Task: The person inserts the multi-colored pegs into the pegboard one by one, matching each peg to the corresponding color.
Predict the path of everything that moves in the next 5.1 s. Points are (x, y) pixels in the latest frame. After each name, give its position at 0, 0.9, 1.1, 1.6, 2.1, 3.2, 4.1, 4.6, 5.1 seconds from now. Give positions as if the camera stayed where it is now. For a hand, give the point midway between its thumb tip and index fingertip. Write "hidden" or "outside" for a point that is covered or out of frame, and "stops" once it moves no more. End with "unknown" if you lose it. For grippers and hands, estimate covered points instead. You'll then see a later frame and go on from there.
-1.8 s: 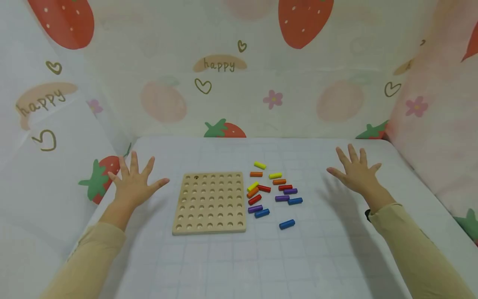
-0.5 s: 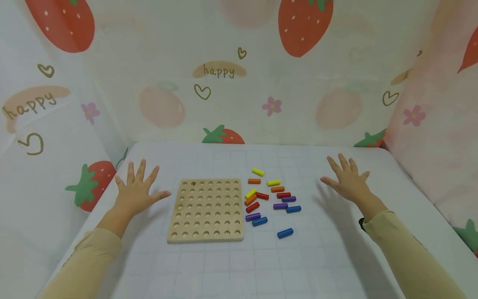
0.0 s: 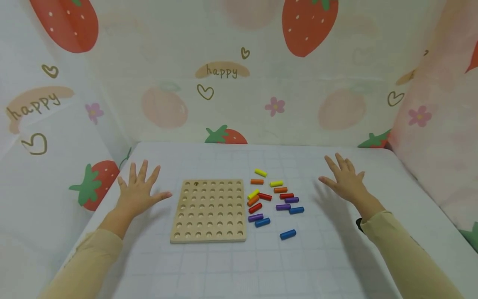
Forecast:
yellow peg: (261, 173) (261, 173) (261, 173) (261, 173) (261, 173) (260, 173) (267, 164) (265, 164) (256, 169)
right hand: (313, 166) (294, 166) (287, 167) (271, 169) (263, 170) (260, 174) (266, 164) (264, 163) (256, 166)

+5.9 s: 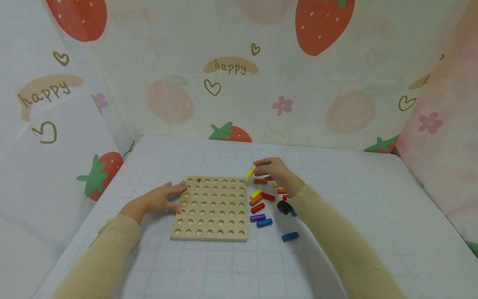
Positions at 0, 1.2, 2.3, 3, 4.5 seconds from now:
yellow peg: (251, 173) (244, 177) stops
right hand: (250, 166) (242, 171) (239, 173) (252, 167) (278, 177)

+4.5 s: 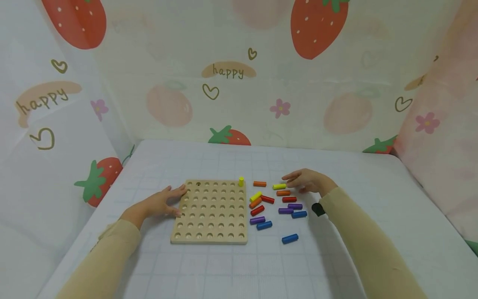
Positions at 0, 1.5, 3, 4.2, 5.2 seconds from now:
yellow peg: (279, 186) (279, 187) (270, 174) (253, 172) (241, 172)
right hand: (278, 180) (278, 184) (268, 171) (253, 166) (241, 167)

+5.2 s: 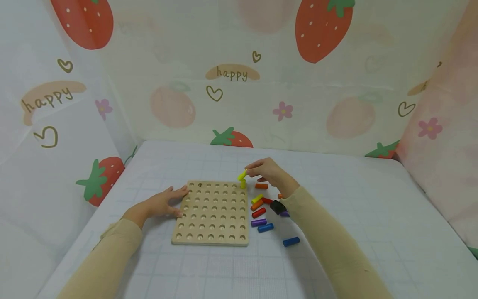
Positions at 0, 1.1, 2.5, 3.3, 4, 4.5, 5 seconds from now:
yellow peg: (243, 174) (237, 180) (235, 184) stops
right hand: (243, 169) (235, 173) (232, 178) (241, 171) (254, 183) (256, 189) (256, 191)

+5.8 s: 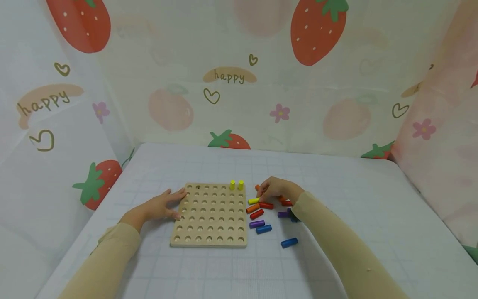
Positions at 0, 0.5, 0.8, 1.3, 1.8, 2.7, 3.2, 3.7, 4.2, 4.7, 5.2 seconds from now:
yellow peg: (254, 200) (253, 197) (254, 192) (250, 182) (244, 175) (234, 174) (228, 177) (226, 181) (224, 183) stops
right hand: (254, 196) (254, 194) (254, 190) (251, 181) (245, 173) (233, 168) (228, 170) (226, 174) (224, 176) (222, 178) (228, 172)

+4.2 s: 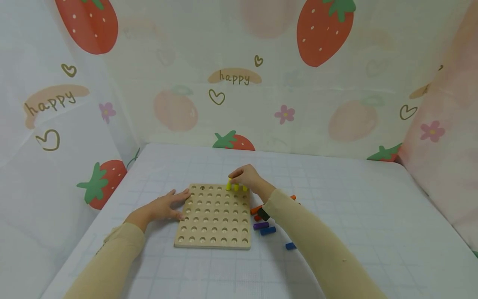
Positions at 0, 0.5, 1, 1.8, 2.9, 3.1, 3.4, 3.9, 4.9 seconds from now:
orange peg: (263, 192) (263, 192) (263, 192) (263, 192) (263, 192) (263, 192) (264, 192) (267, 193) (252, 189)
right hand: (228, 178) (226, 180) (233, 173) (260, 174) (257, 188) (257, 189) (258, 189) (262, 189) (250, 184)

